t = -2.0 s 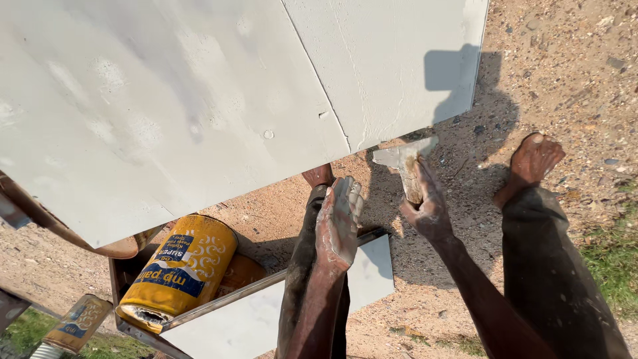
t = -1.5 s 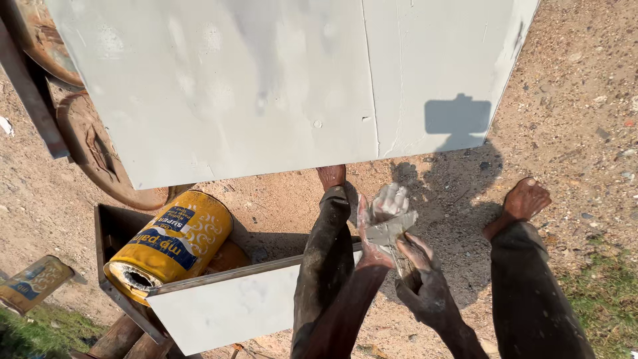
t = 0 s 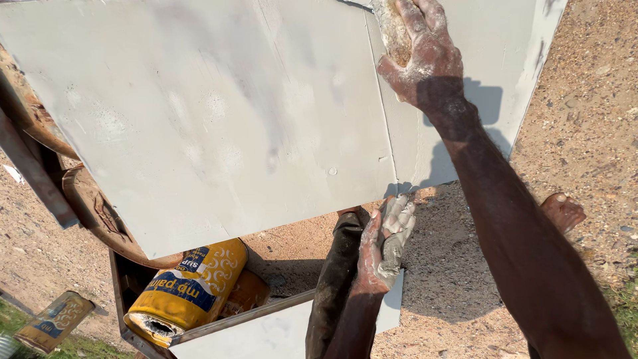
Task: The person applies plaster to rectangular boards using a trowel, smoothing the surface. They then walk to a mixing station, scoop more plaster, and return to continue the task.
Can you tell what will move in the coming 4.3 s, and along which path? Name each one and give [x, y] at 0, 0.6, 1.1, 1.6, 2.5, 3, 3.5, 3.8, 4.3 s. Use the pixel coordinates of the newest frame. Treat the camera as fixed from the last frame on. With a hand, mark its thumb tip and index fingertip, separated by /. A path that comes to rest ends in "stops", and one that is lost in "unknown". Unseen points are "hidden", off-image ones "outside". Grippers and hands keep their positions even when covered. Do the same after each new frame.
T-shaped metal putty scraper: [393, 22] [422, 236] outside outside [536, 31] [550, 34] [566, 21] outside outside
lump of grey plaster putty: [396, 237] [364, 285] [516, 286] [565, 284] [458, 239] [466, 230] [475, 227] [471, 226] [469, 224]
left hand: [374, 214]/[394, 198] [343, 265]/[361, 245] [482, 226]/[544, 223] [505, 252]/[563, 205] [435, 221]/[457, 220] [446, 210]/[468, 207] [453, 209]/[474, 206] [446, 206]/[469, 206] [445, 204]/[469, 201]
right hand: [384, 62]/outside [427, 259]/[430, 223] outside/[633, 307] outside/[630, 292] [524, 81]/[555, 31] [534, 95]/[570, 41] [541, 84]/[574, 31] [541, 48]/outside [530, 46]/outside

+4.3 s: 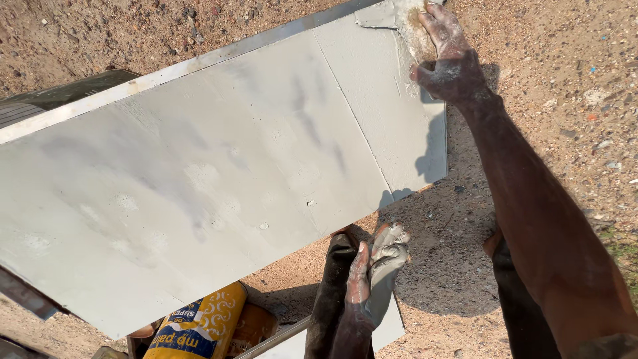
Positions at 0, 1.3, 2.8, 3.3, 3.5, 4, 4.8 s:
T-shaped metal putty scraper: [411, 22] [407, 21] [414, 110] [425, 105] [406, 93] [420, 183] [439, 235]
lump of grey plaster putty: [388, 256] [395, 252] [387, 262] [391, 269] [391, 271] [386, 279] [359, 282]
left hand: [360, 242]/[388, 231] [368, 238]/[394, 233] [360, 245]/[386, 238] [368, 256]/[392, 245] [369, 257]/[391, 244] [364, 266]/[387, 258] [340, 268]/[351, 247]
right hand: [415, 73]/[429, 14] [406, 76]/[426, 14] [409, 149]/[422, 102] [423, 154]/[440, 103] [412, 140]/[420, 92] [415, 213]/[426, 180] [440, 276]/[450, 235]

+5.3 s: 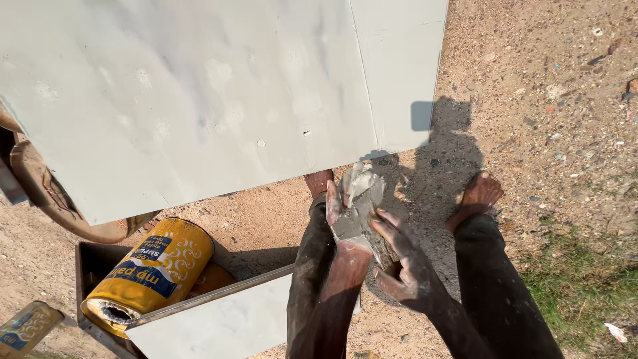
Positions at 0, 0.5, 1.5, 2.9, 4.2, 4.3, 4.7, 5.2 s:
T-shaped metal putty scraper: [367, 229] [396, 64] outside [376, 223] outside [413, 5] [405, 173] [591, 273]
lump of grey plaster putty: [361, 197] [350, 187] [341, 171] [356, 183] [361, 174] [358, 168] [351, 180] [430, 255]
left hand: [334, 186]/[368, 169] [322, 166]/[348, 156] [315, 152]/[340, 143] [312, 165]/[352, 144] [334, 153]/[359, 149] [331, 149]/[361, 143] [321, 160]/[354, 152] [385, 210]/[449, 213]
right hand: [383, 267]/[385, 224] [394, 109]/[404, 91] [355, 34]/outside [388, 265]/[386, 220] [410, 31]/outside [411, 48]/[428, 2] [405, 200]/[413, 169] outside/[549, 301]

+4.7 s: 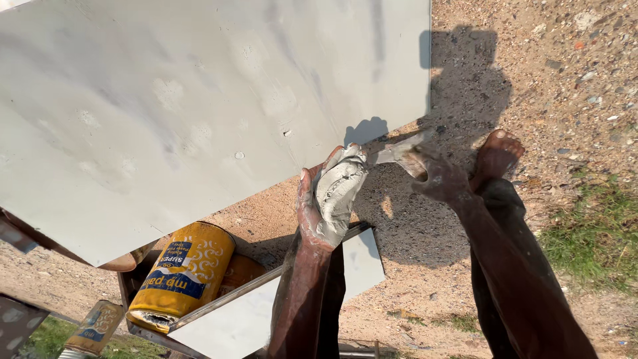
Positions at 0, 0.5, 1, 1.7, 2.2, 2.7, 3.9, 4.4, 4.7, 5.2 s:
T-shaped metal putty scraper: [407, 155] [634, 310] outside hidden hidden hidden hidden hidden hidden hidden
lump of grey plaster putty: [340, 189] [435, 273] hidden hidden hidden hidden hidden hidden hidden hidden
left hand: [302, 174]/[339, 156] [378, 230]/[452, 225] unknown
right hand: [410, 185]/[415, 148] outside/[578, 335] outside unknown

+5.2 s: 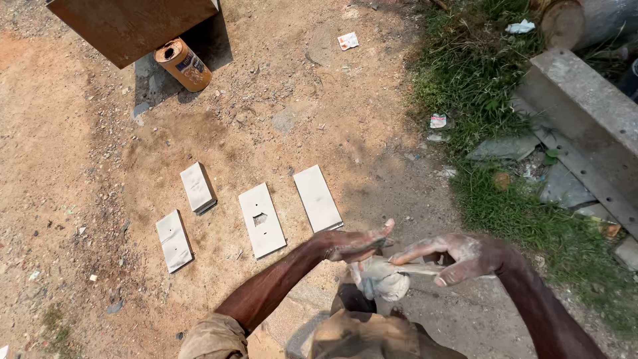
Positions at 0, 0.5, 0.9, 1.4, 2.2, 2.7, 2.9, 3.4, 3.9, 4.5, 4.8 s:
T-shaped metal putty scraper: [411, 268] [432, 48] outside outside outside outside outside outside outside outside outside
lump of grey plaster putty: [386, 280] [419, 43] outside outside outside outside outside outside outside outside outside
left hand: [383, 226]/[388, 231] [365, 1]/[382, 15] outside outside outside outside outside outside outside outside outside
right hand: [444, 284]/[407, 258] [450, 55]/[429, 60] outside outside outside outside outside outside outside outside outside

